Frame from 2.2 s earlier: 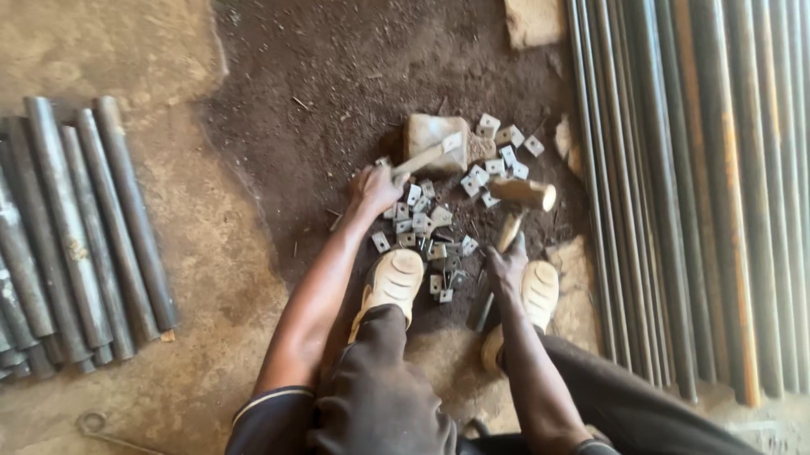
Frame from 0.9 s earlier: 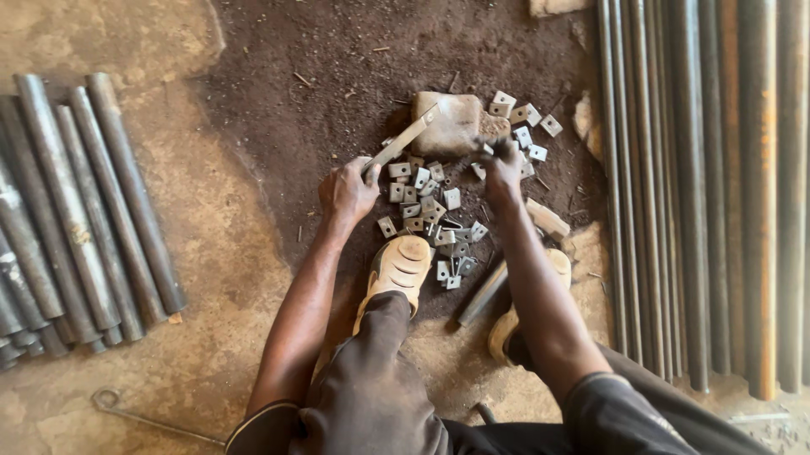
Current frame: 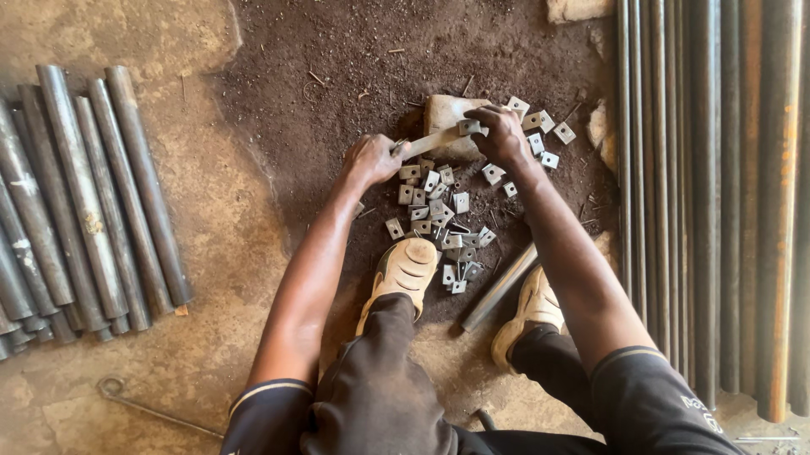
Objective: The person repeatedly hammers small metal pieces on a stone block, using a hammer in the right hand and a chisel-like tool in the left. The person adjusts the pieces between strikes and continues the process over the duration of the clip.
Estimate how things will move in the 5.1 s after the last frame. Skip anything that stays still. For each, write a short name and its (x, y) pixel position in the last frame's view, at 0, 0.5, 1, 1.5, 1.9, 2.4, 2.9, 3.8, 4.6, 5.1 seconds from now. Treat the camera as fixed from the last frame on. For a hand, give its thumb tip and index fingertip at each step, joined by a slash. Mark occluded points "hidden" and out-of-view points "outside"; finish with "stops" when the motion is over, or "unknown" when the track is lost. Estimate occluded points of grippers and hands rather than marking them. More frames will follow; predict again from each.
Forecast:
short steel-handled sledgehammer: (526, 258) (526, 258) (532, 249) (781, 206) (509, 137) (508, 152) (539, 147) (523, 233) (520, 258) (520, 258)
small metal bracket with hole: (468, 126) (471, 128) (470, 128) (469, 127) (471, 127) (471, 126) (471, 126) (478, 123) (568, 84) (568, 84)
small metal bracket with hole: hidden hidden hidden hidden hidden hidden hidden hidden (454, 200) (476, 126)
left hand: (407, 145)/(387, 167) (419, 147)/(390, 166) (417, 148)/(399, 159) (416, 149)/(392, 163) (422, 149)/(403, 163) (428, 149)/(403, 169) (422, 148)/(403, 171) (429, 154)/(418, 168) (405, 158)/(393, 168) (390, 165)/(377, 175)
right hand: (468, 126)/(461, 116) (511, 164)/(524, 138) (522, 241)/(547, 244) (700, 199)/(755, 183) (491, 165)/(506, 142) (494, 145)/(505, 121) (519, 153)/(523, 161) (497, 241)/(517, 234) (451, 201)/(465, 189) (480, 128)/(483, 127)

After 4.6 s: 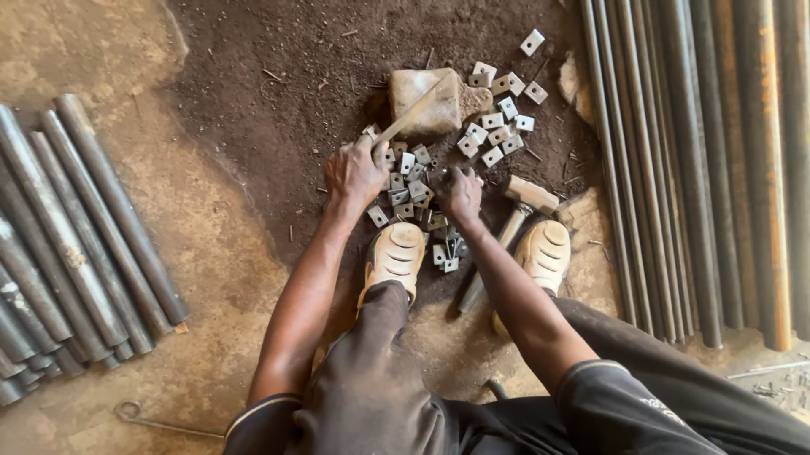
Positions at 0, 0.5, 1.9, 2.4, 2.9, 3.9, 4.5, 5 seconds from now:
short steel-handled sledgehammer: (514, 225) (514, 225) (498, 223) (487, 214) (676, 119) (467, 126) (471, 136) (524, 225)
flat metal bar tool: (408, 116) (389, 129) (374, 129) (363, 126) (390, 134) (410, 131) (408, 135) (449, 118)
small metal bracket with hole: (439, 178) (450, 99) (406, 104) (393, 101) (425, 106) (443, 111) (436, 112) (493, 102)
left hand: (382, 143)/(372, 155) (368, 152)/(357, 164) (365, 132)/(339, 157) (357, 129)/(333, 155) (378, 143)/(361, 160) (400, 132)/(380, 164) (394, 131)/(380, 166) (425, 126)/(419, 132)
right hand: (437, 179)/(449, 165) (453, 100)/(457, 99) (487, 213)/(530, 198) (470, 195)/(474, 199) (566, 177)/(605, 139) (463, 142)/(471, 124) (463, 158)/(477, 140) (465, 208)/(475, 187)

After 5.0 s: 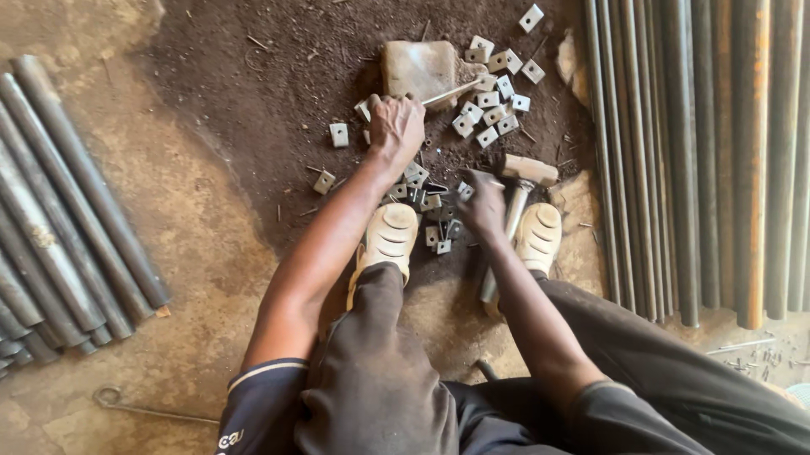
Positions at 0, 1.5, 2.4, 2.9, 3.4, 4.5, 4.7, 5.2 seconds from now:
short steel-handled sledgehammer: (516, 205) (516, 205) (588, 120) (480, 96) (465, 103) (509, 208) stops
flat metal bar tool: (440, 97) (400, 107) (400, 106) (405, 107) (405, 106) (449, 97) (439, 94) (423, 66)
small metal bracket with hole: (464, 191) (432, 84) (431, 81) (436, 79) (433, 81) (494, 83) (487, 78) outside
small metal bracket with hole: hidden hidden hidden hidden hidden hidden (425, 136) (457, 122)
left hand: (416, 106)/(410, 111) (377, 110)/(355, 147) (384, 111)/(363, 147) (394, 113)/(373, 137) (394, 110)/(370, 134) (414, 105)/(411, 106) (405, 107)/(400, 109) (392, 102)/(385, 105)
right hand: (455, 191)/(465, 170) (495, 129)/(512, 105) (540, 139)/(556, 125) (462, 121)/(474, 100) (456, 127)/(475, 107) (472, 174)/(483, 158) (421, 135)/(429, 122) (434, 119)/(444, 114)

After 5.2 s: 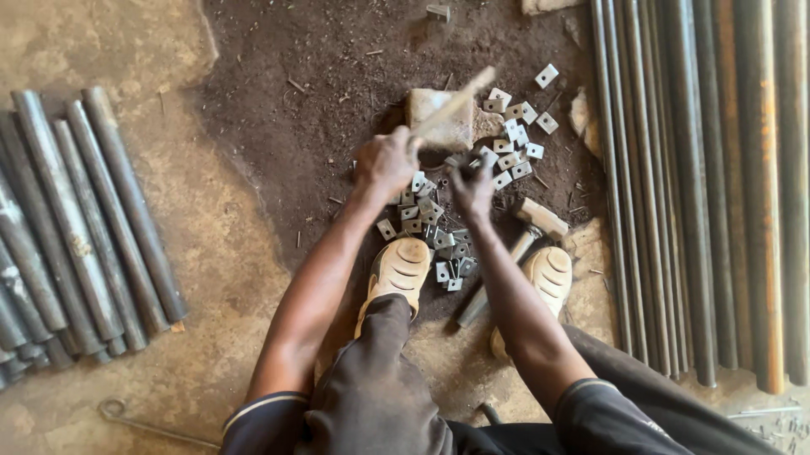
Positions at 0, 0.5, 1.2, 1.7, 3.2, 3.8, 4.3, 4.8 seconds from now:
short steel-handled sledgehammer: (520, 249) (520, 249) (520, 249) (527, 247) (485, 144) (491, 161) (519, 244) (519, 244)
flat metal bar tool: (444, 111) (407, 161) (418, 148) (420, 144) (423, 140) (421, 142) (467, 130) (398, 134)
small metal bracket with hole: (473, 163) (458, 132) (452, 128) (451, 125) (454, 119) (451, 120) (518, 129) (518, 132)
left hand: (413, 141)/(406, 144) (382, 177)/(371, 195) (399, 157)/(375, 181) (402, 150)/(380, 170) (412, 153)/(389, 165) (407, 146)/(384, 162) (441, 136)/(428, 135) (373, 150)/(356, 170)
right hand: (451, 159)/(461, 156) (449, 134)/(450, 117) (485, 144)/(489, 119) (512, 235)/(521, 233) (474, 169)/(496, 136) (478, 181)/(505, 155) (497, 216)/(512, 198) (401, 187)/(419, 177)

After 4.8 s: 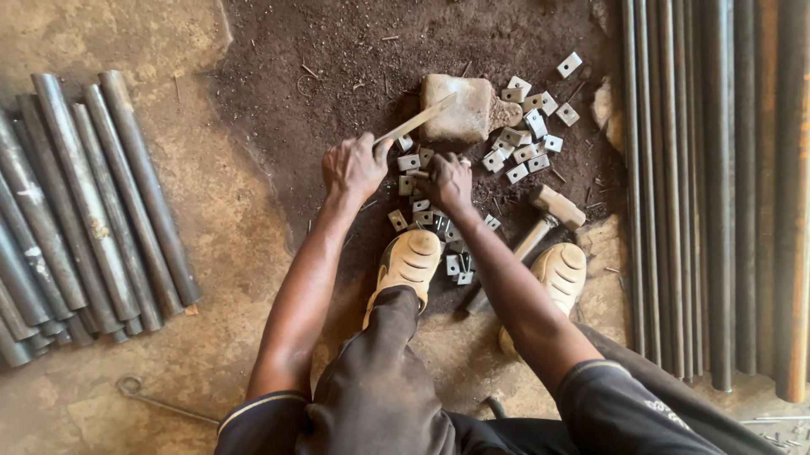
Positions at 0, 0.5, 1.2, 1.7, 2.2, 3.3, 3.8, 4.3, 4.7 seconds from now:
short steel-handled sledgehammer: (534, 236) (534, 236) (534, 236) (534, 236) (563, 195) (508, 140) (517, 131) (540, 235) (529, 241)
flat metal bar tool: (413, 123) (400, 129) (426, 135) (429, 132) (428, 132) (435, 132) (434, 130) (482, 116) (470, 102)
small metal bracket with hole: (424, 181) (474, 119) (468, 117) (466, 113) (466, 112) (471, 111) (467, 110) (534, 98) (527, 74)
left hand: (386, 139)/(369, 159) (376, 151)/(361, 173) (408, 137)/(383, 162) (409, 140)/(387, 155) (409, 142)/(387, 156) (419, 140)/(398, 164) (417, 137)/(396, 159) (438, 130)/(428, 136) (437, 119)/(424, 121)
right hand: (413, 177)/(432, 167) (470, 118)/(469, 111) (461, 121)/(454, 107) (512, 240)/(565, 233) (538, 204)/(560, 177) (502, 135)/(520, 117) (496, 125)/(516, 120) (524, 229)/(559, 218) (488, 197)/(500, 186)

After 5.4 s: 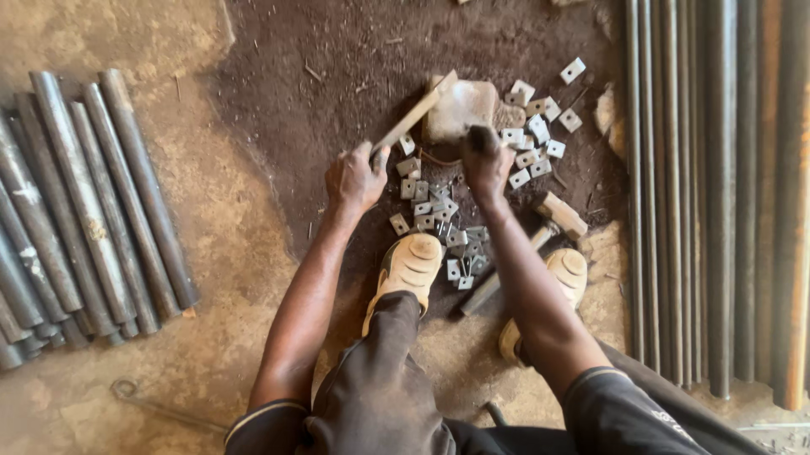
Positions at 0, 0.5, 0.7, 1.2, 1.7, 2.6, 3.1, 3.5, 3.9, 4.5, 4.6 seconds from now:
short steel-handled sledgehammer: (534, 243) (534, 243) (534, 243) (534, 243) (534, 244) (643, 142) (648, 95) (528, 120) (496, 143) (536, 251) (534, 250)
flat metal bar tool: (410, 119) (426, 147) (431, 135) (426, 129) (430, 129) (434, 136) (437, 135) (436, 132) (435, 131) (473, 126) (475, 127)
small metal bracket with hole: (478, 136) (469, 122) (470, 118) (465, 113) (465, 110) (470, 113) (473, 111) (471, 107) (467, 109) (510, 115) (510, 117)
left hand: (384, 149)/(372, 163) (398, 156)/(383, 177) (406, 139)/(386, 164) (406, 130)/(386, 153) (407, 135)/(387, 155) (413, 142)/(395, 163) (421, 138)/(403, 165) (420, 138)/(400, 159) (420, 137)/(401, 163) (445, 133)/(435, 142) (443, 133)/(437, 140)
right hand: (463, 135)/(471, 130) (474, 117)/(467, 106) (477, 114)/(464, 103) (470, 110)/(454, 100) (515, 241)/(552, 234) (558, 125)/(591, 117) (592, 110)/(650, 85) (516, 144)/(537, 112) (493, 149)/(510, 131) (527, 222)/(551, 209) (521, 218)/(544, 206)

